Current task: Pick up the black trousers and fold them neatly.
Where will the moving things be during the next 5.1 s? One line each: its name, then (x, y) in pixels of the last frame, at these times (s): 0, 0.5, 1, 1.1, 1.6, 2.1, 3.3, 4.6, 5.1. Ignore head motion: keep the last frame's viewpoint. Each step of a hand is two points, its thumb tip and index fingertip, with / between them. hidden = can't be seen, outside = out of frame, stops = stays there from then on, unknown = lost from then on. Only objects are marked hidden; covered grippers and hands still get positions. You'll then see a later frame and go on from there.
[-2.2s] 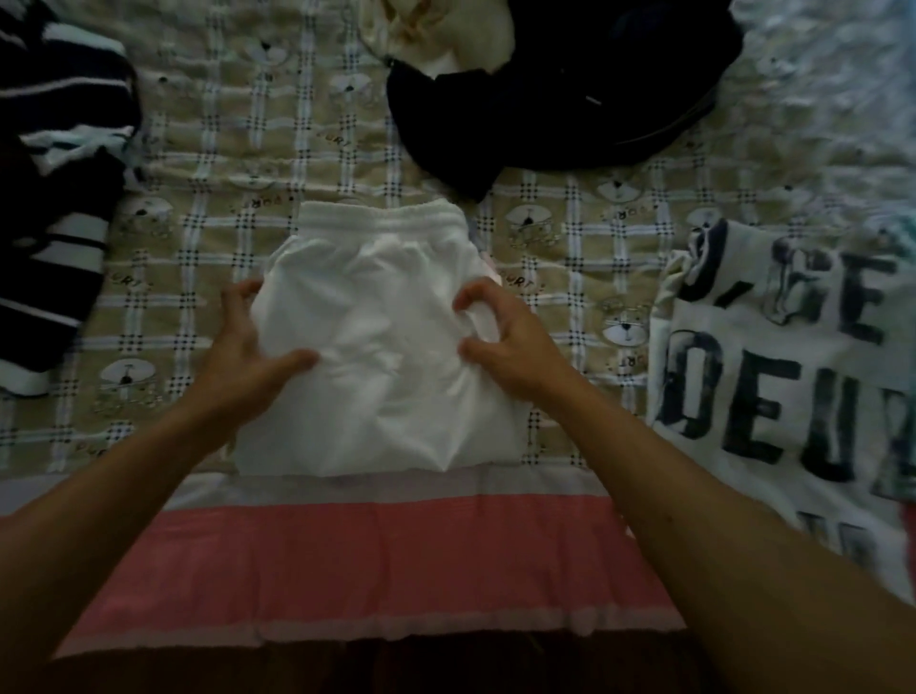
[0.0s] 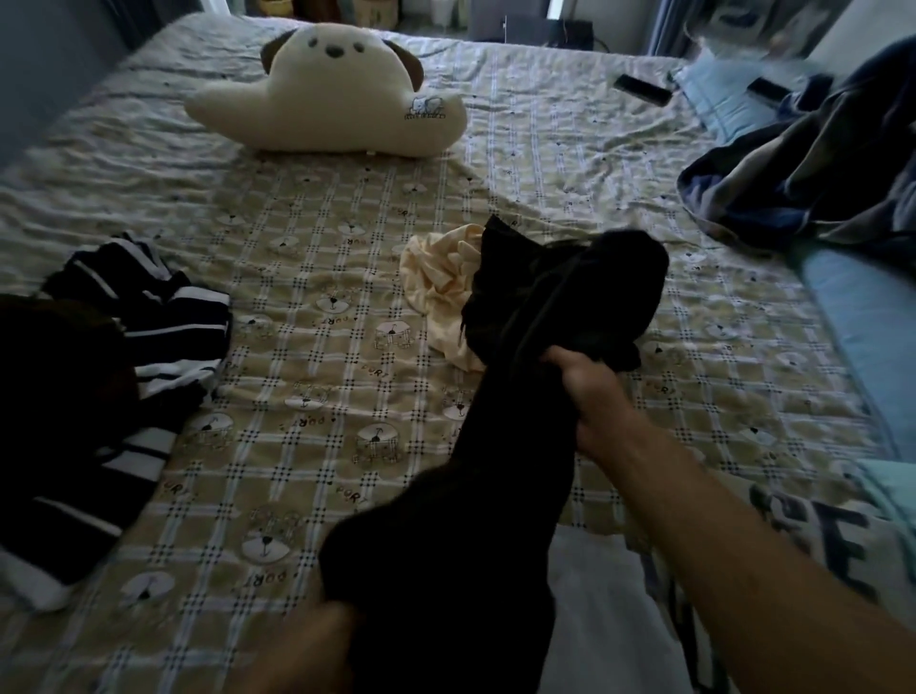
black trousers: (494, 458) (498, 482) hidden hidden hidden hidden hidden hidden hidden

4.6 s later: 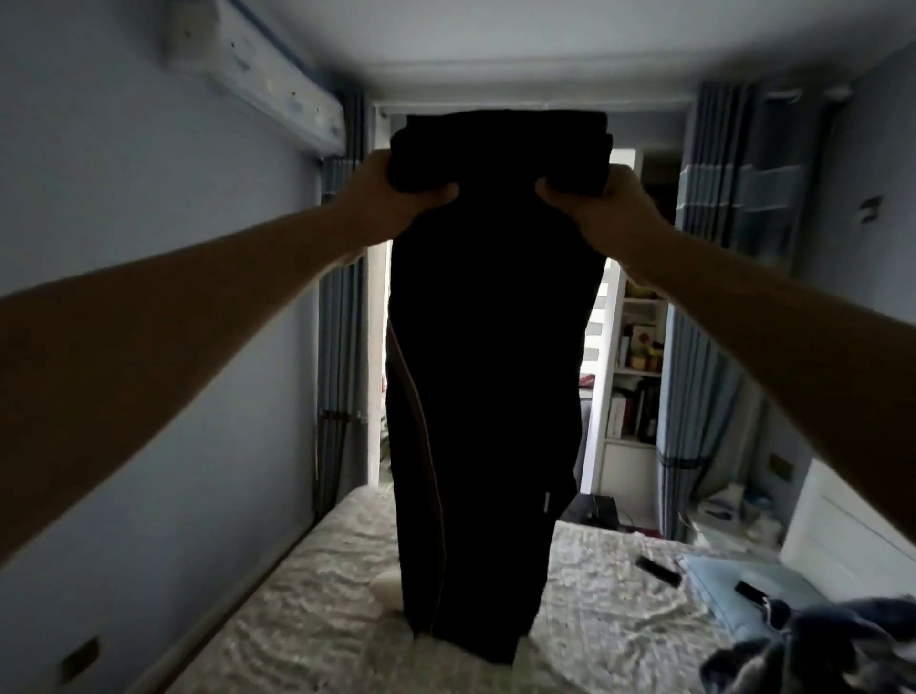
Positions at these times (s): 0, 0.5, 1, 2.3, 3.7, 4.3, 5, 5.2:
black trousers: (487, 372) outside outside outside outside outside outside outside
right hand: (532, 185)/(542, 189) outside outside outside outside outside outside outside

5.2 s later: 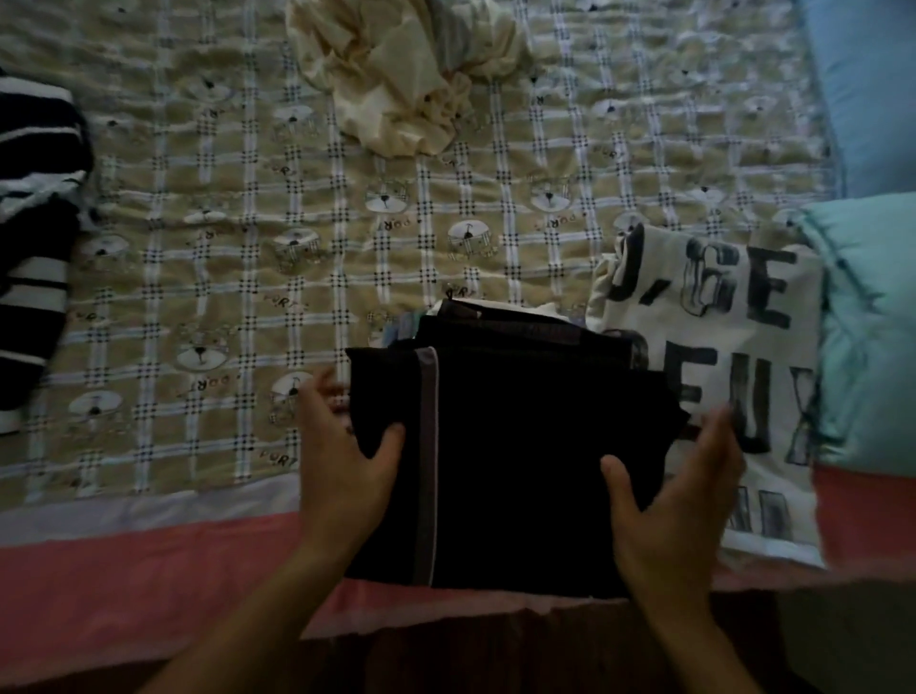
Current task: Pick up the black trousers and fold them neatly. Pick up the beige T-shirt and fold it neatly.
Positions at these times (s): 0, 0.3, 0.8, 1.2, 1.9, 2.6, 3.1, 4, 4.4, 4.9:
black trousers: (508, 465) (520, 363) stops
beige T-shirt: (394, 64) (394, 64) (394, 64) (394, 64) (279, 31) hidden hidden hidden hidden hidden
left hand: (401, 422)/(348, 369) (517, 417)/(509, 341) (514, 364)/(493, 322) (408, 201)/(391, 197) (226, 128)/(271, 169) unknown
right hand: (608, 449)/(718, 402) (554, 417)/(589, 358) (561, 368)/(601, 316) (413, 177)/(419, 147) (243, 25)/(255, 50) unknown

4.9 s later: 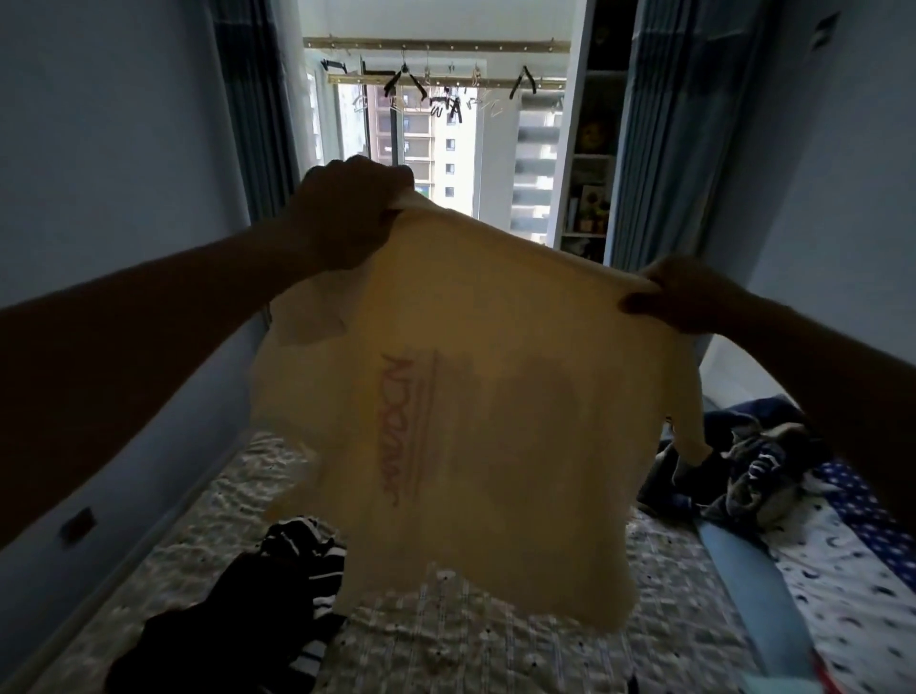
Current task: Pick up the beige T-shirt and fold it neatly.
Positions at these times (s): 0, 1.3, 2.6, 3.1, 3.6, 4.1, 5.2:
beige T-shirt: (472, 415) (459, 423) (517, 427) (494, 445) (466, 482) (443, 512) (447, 642)
left hand: (403, 204)/(403, 199) (378, 265)/(389, 286) (400, 355)/(417, 362) (373, 304)/(367, 318) unknown
right hand: (619, 303)/(631, 310) (505, 269)/(525, 227) (601, 270)/(590, 257) (651, 320)/(645, 323) unknown

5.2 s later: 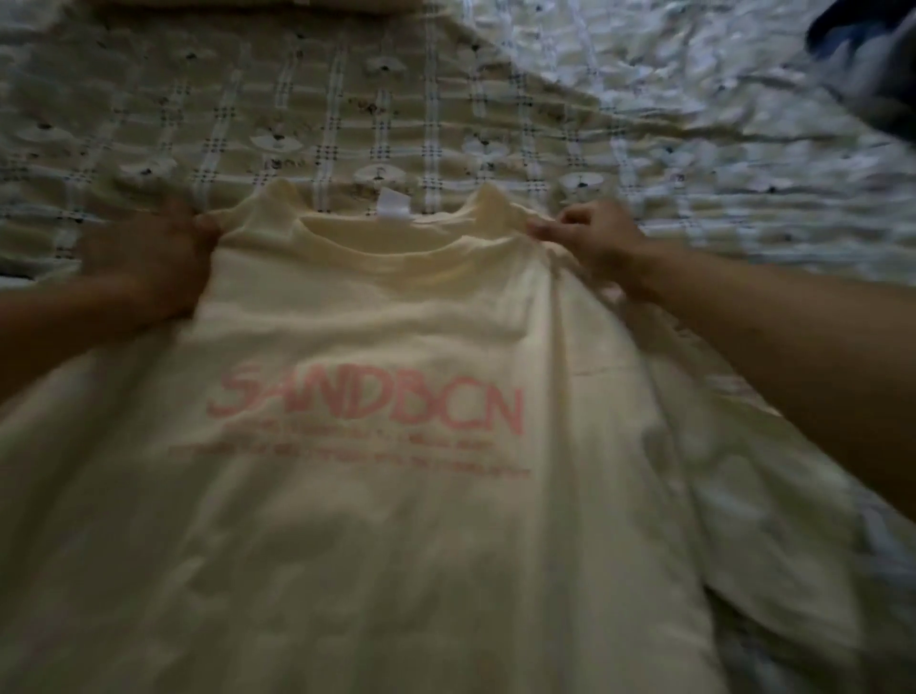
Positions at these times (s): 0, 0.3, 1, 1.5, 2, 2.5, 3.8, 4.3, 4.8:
beige T-shirt: (386, 479) (399, 510) (389, 518) (352, 525) (318, 547) (261, 542) (324, 542) (351, 532) (327, 530)
right hand: (524, 222)/(537, 244) (705, 398)/(701, 396) (893, 455)/(855, 412) (862, 353)/(856, 277) (547, 412)/(569, 345) (305, 391)/(349, 302) (212, 329)/(225, 379) (285, 340)/(308, 310) (193, 419)/(233, 327)

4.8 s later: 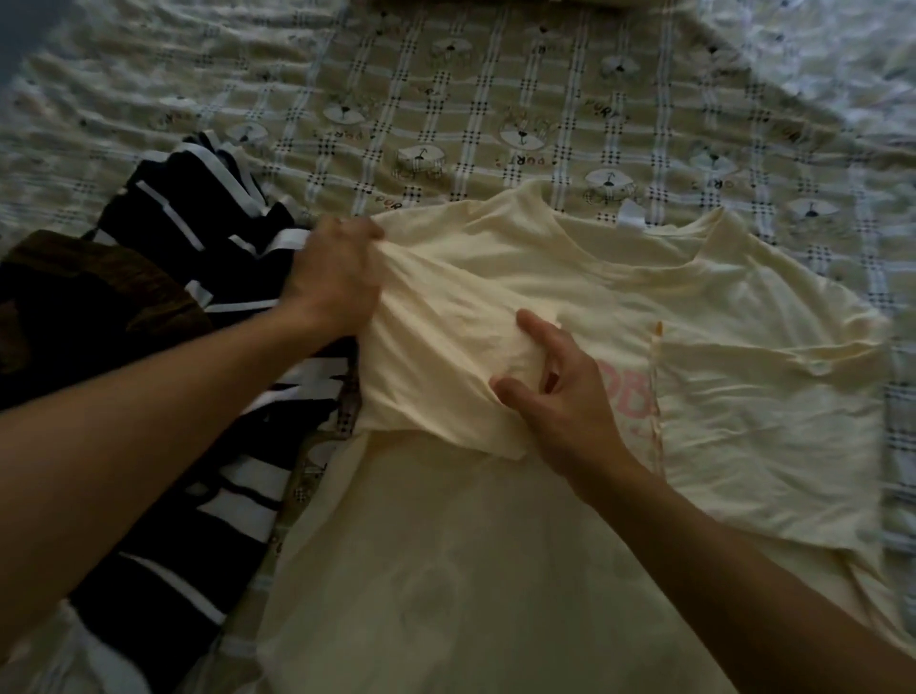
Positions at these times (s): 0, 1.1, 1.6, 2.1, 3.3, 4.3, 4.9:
beige T-shirt: (587, 486) (577, 487) (570, 502) (563, 517) (582, 455) (560, 462) (447, 444)
left hand: (366, 253)/(382, 229) (510, 321)/(506, 281) unknown
right hand: (490, 380)/(515, 311) (739, 366)/(739, 325) unknown

